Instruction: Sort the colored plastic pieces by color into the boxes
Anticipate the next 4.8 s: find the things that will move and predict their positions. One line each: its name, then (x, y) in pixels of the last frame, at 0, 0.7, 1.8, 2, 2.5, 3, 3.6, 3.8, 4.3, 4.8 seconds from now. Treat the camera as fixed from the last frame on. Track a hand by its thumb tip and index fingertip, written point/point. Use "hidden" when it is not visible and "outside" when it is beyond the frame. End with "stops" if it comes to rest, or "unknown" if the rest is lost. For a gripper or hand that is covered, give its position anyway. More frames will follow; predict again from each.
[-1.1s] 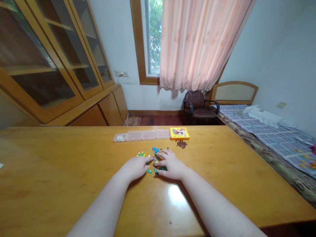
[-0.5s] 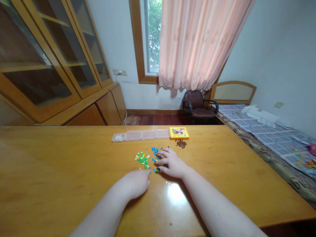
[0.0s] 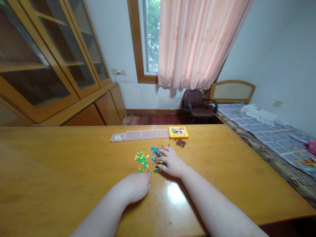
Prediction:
left hand: (148, 183)/(149, 181) (146, 173)/(149, 158) (151, 171)/(148, 159) (151, 168)/(152, 158) (149, 169)/(150, 161) (148, 172)/(152, 165) (149, 174)/(154, 166) (152, 172)/(157, 163) (154, 174)/(160, 166) (154, 176)/(162, 169)
right hand: (158, 167)/(155, 162) (158, 172)/(155, 168) (159, 174)/(161, 172) (159, 174)/(159, 172) (159, 163)/(158, 160) (160, 173)/(160, 173) (163, 157)/(167, 162) (163, 159)/(167, 164) (167, 158)/(171, 166) (167, 158)/(171, 164)

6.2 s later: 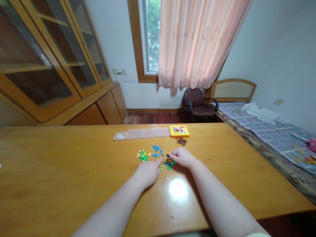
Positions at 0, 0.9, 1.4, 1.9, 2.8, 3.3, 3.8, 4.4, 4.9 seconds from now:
left hand: (158, 169)/(163, 159) (158, 167)/(163, 158) (156, 167)/(159, 166) (160, 169)/(167, 161) (160, 170)/(166, 166) (160, 170)/(167, 165) (163, 171)/(169, 168) (161, 170)/(166, 169) (161, 170)/(167, 163)
right hand: (168, 156)/(173, 163) (167, 160)/(172, 165) (166, 157)/(170, 163) (172, 158)/(175, 163) (171, 158)/(175, 164) (172, 157)/(175, 163) (174, 162)/(176, 166) (173, 159)/(176, 164) (172, 154)/(175, 161)

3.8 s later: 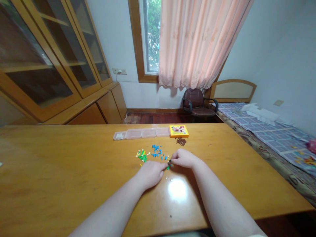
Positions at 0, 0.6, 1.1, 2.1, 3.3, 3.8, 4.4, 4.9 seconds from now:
blue plastic pieces: (157, 151) (157, 151) (157, 151) (157, 150) (158, 148) (158, 146) (159, 145) (161, 144)
left hand: (162, 171)/(168, 168) (160, 170)/(165, 169) (160, 169)/(165, 163) (146, 156)/(151, 153) (149, 154)/(150, 150) (159, 159)/(159, 150) (158, 156)/(156, 145) (159, 144)/(155, 138)
right hand: (173, 161)/(175, 166) (172, 158)/(174, 164) (171, 154)/(174, 160) (163, 160)/(161, 159) (159, 161)/(158, 152) (160, 158)/(161, 149) (160, 158)/(159, 150) (156, 169)/(152, 155)

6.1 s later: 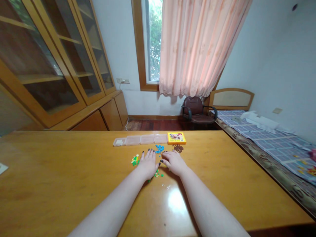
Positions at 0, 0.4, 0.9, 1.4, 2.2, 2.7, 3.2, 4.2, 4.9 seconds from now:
left hand: (159, 163)/(156, 153) (160, 163)/(160, 153) (147, 162)/(144, 151) (145, 164)/(144, 153) (156, 161)/(160, 156) (154, 162)/(158, 159) (151, 170)/(158, 170) (146, 166)/(152, 162) (149, 171)/(154, 162)
right hand: (162, 161)/(161, 157) (160, 164)/(159, 163) (158, 167)/(156, 158) (164, 155)/(161, 152) (175, 147)/(165, 147) unknown

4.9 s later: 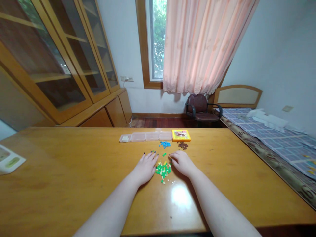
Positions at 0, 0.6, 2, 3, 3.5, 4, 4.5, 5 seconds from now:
left hand: (155, 166)/(159, 158) (154, 168)/(160, 161) (158, 170)/(158, 159) (152, 164)/(157, 160) (154, 176)/(161, 169) (154, 167)/(159, 158) (152, 165)/(158, 158) (146, 163)/(152, 157)
right hand: (172, 159)/(168, 158) (170, 163)/(167, 160) (165, 172)/(161, 164) (164, 169)/(161, 159) (168, 161)/(167, 155) (168, 161)/(166, 156) (169, 161)/(167, 156) (173, 160)/(168, 157)

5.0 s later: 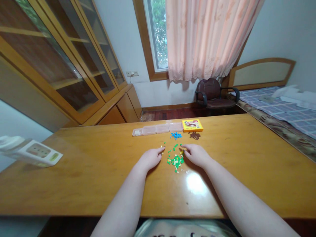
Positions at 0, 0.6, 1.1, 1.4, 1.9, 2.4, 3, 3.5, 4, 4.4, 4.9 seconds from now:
left hand: (159, 154)/(165, 148) (164, 157)/(170, 152) (164, 157)/(170, 151) (164, 155)/(170, 149) (169, 157)/(165, 144) (170, 161)/(166, 148) (168, 159)/(174, 159) (170, 160)/(176, 154) (165, 156)/(169, 155) (169, 160)/(176, 156) (165, 156)/(170, 155)
right hand: (185, 150)/(181, 147) (181, 155)/(177, 149) (176, 162)/(173, 152) (175, 163)/(172, 153) (174, 164)/(172, 153) (188, 142)/(184, 143) (188, 150)/(182, 148) (186, 150)/(191, 157) (184, 153)/(183, 153) (184, 156)/(179, 156) (181, 156)/(177, 152)

